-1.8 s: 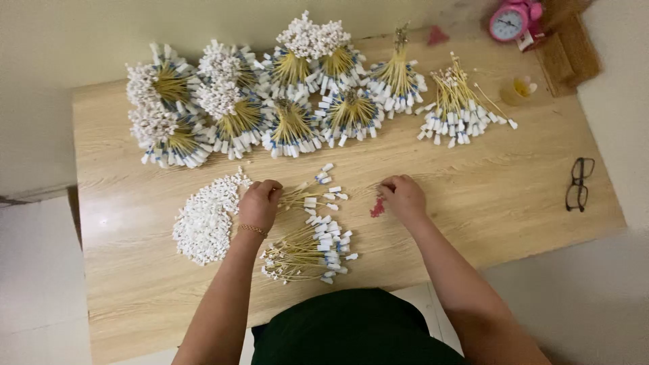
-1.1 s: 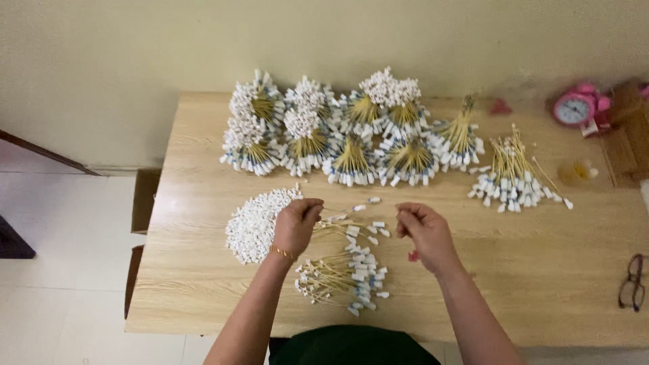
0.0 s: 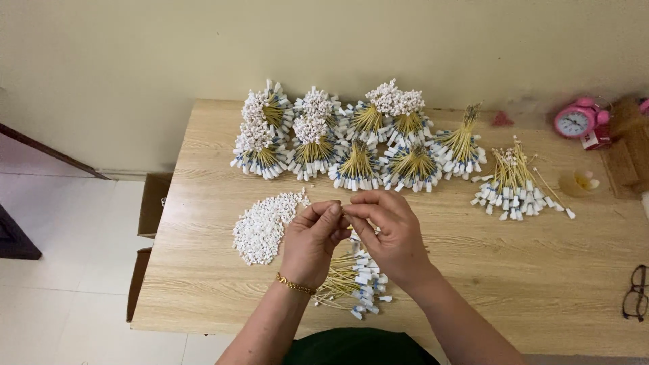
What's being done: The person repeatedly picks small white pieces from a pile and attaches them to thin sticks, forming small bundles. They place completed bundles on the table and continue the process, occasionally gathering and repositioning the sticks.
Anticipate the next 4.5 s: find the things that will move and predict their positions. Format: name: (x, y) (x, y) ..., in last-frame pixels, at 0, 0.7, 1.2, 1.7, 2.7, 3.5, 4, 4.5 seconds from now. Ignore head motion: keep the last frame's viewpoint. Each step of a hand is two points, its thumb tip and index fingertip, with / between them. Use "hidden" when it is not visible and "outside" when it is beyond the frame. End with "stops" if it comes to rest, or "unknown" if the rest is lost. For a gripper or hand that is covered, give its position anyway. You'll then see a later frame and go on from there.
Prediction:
yellow wire stick with white tip: hidden hidden hidden hidden (347, 207) (332, 222) (359, 229) (352, 230)
left hand: (335, 209)/(339, 207) (333, 215)/(333, 205) (339, 218)/(333, 200) (340, 234)/(331, 213) (327, 215)/(322, 214) (318, 235)/(319, 231) (337, 233)/(338, 228) (344, 235)/(337, 220)
right hand: (347, 213)/(345, 207) (351, 217)/(343, 212) (347, 220)/(344, 214) (348, 239)/(343, 232) (433, 250)/(436, 246) (434, 244)/(436, 243) (385, 238)/(378, 236) (363, 235)/(359, 225)

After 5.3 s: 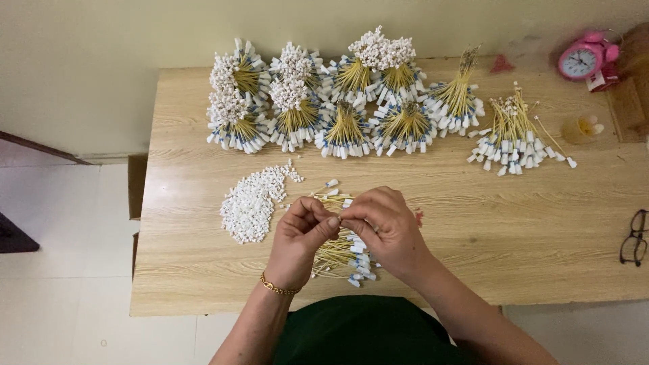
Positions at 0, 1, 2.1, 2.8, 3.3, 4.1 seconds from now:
yellow wire stick with white tip: (340, 216) (339, 216) (339, 214) (344, 207) (324, 240) hidden
left hand: (337, 221)/(324, 216) (333, 219)/(324, 216) (333, 221)/(323, 220) (333, 226)/(324, 224) (319, 251)/(315, 239) (307, 194)/(307, 190)
right hand: (342, 218)/(343, 216) (343, 221)/(342, 214) (342, 224)/(340, 219) (344, 225)/(340, 224) (324, 249)/(321, 247) (419, 212)/(423, 208)

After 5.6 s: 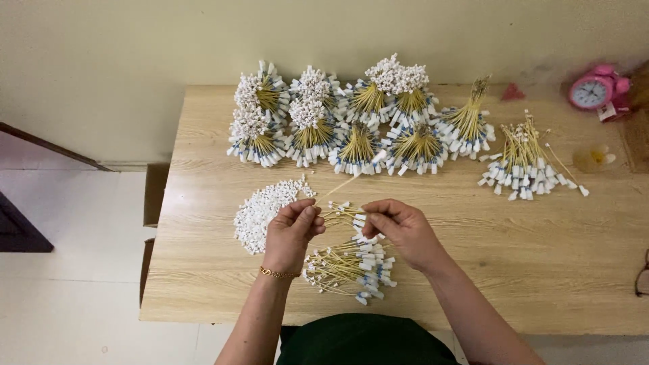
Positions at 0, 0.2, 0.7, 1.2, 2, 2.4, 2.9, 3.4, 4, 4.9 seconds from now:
yellow wire stick with white tip: (347, 181) (360, 204) (345, 214) (348, 214) (350, 223) (354, 219) (339, 251) hidden hidden hidden
left hand: (311, 210)/(313, 202) (319, 210)/(323, 203) (329, 216)/(330, 210) (339, 217)/(333, 208) (348, 232)/(338, 217) (343, 234)/(332, 216) (334, 262)/(331, 248) (333, 209)/(334, 205) (331, 211)/(328, 211) (329, 200)/(330, 194)
right hand: (371, 217)/(367, 209) (357, 225)/(354, 217) (359, 223)/(354, 216) (355, 220)/(355, 214) (346, 233)/(344, 227) (354, 235)/(346, 227) (340, 257)/(335, 255) (430, 245)/(432, 237) (419, 236)/(421, 235) (387, 214)/(382, 209)

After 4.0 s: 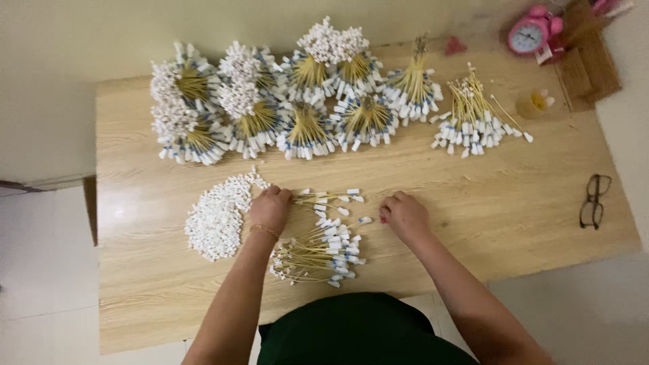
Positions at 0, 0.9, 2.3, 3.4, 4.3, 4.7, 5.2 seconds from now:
yellow wire stick with white tip: (316, 196) (303, 198) (300, 213) (302, 248) hidden hidden hidden
yellow wire stick with white tip: hidden hidden hidden hidden hidden (318, 202) (310, 219)
left hand: (290, 199)/(287, 199) (274, 197)/(275, 190) (294, 213)/(285, 197) (299, 260)/(296, 242) (310, 215)/(309, 212) (300, 214)/(299, 209) (289, 225)/(292, 216)
right hand: (382, 208)/(384, 206) (339, 200)/(334, 195) (304, 215)/(304, 212) (303, 256)/(301, 257) (393, 205)/(396, 203) (405, 196)/(405, 191) (396, 196)/(398, 196)

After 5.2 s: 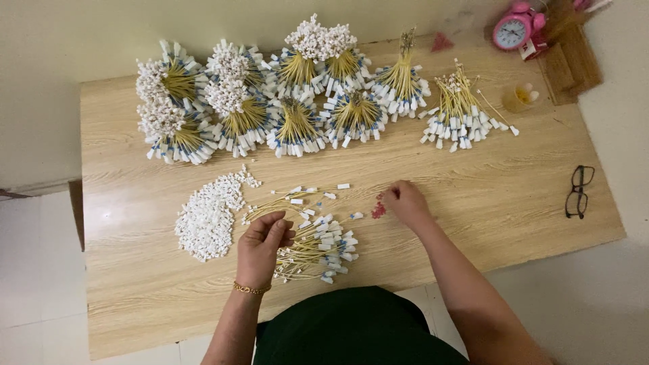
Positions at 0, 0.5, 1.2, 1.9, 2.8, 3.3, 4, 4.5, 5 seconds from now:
yellow wire stick with white tip: (302, 216) (296, 224) (303, 225) (272, 204) (274, 214) (274, 213) (274, 216) (274, 215) (272, 223)
left hand: (281, 223)/(284, 214) (279, 224)/(280, 220) (283, 225)/(283, 219) (261, 206)/(260, 199) (266, 213)/(260, 200) (265, 213)/(262, 198) (266, 215)/(263, 202) (264, 215)/(257, 205) (265, 225)/(258, 216)
right hand: (387, 192)/(390, 192) (379, 193)/(382, 194) (382, 189)/(379, 184) (274, 213)/(271, 208) (271, 220)/(268, 216) (273, 222)/(270, 214) (274, 223)/(267, 215) (279, 222)/(275, 218) (276, 230)/(272, 223)

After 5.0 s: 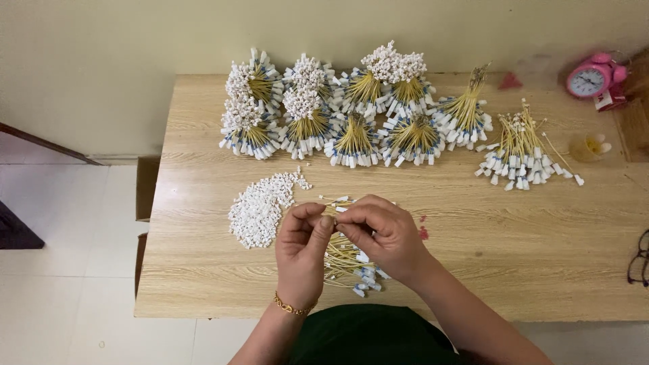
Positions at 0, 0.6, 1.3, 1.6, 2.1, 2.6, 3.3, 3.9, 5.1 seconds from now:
yellow wire stick with white tip: (336, 219) (334, 238) (345, 247) hidden hidden hidden hidden hidden hidden
yellow wire stick with white tip: hidden hidden hidden (343, 202) (342, 179) (327, 203) (343, 214) (341, 207) (334, 210)
left hand: (328, 220)/(322, 211) (325, 237)/(319, 221) (314, 212)/(315, 206) (326, 199)/(325, 198) (323, 196)/(322, 191) (316, 228)/(313, 223) (320, 218)/(320, 214) (318, 208)/(321, 206) (326, 213)/(323, 205)
right hand: (340, 226)/(338, 219) (337, 239)/(329, 235) (333, 254)/(327, 247) (420, 234)/(423, 229) (438, 212)/(439, 211) (438, 215)/(438, 211) (414, 205)/(416, 202) (354, 218)/(350, 215) (342, 218)/(334, 211)

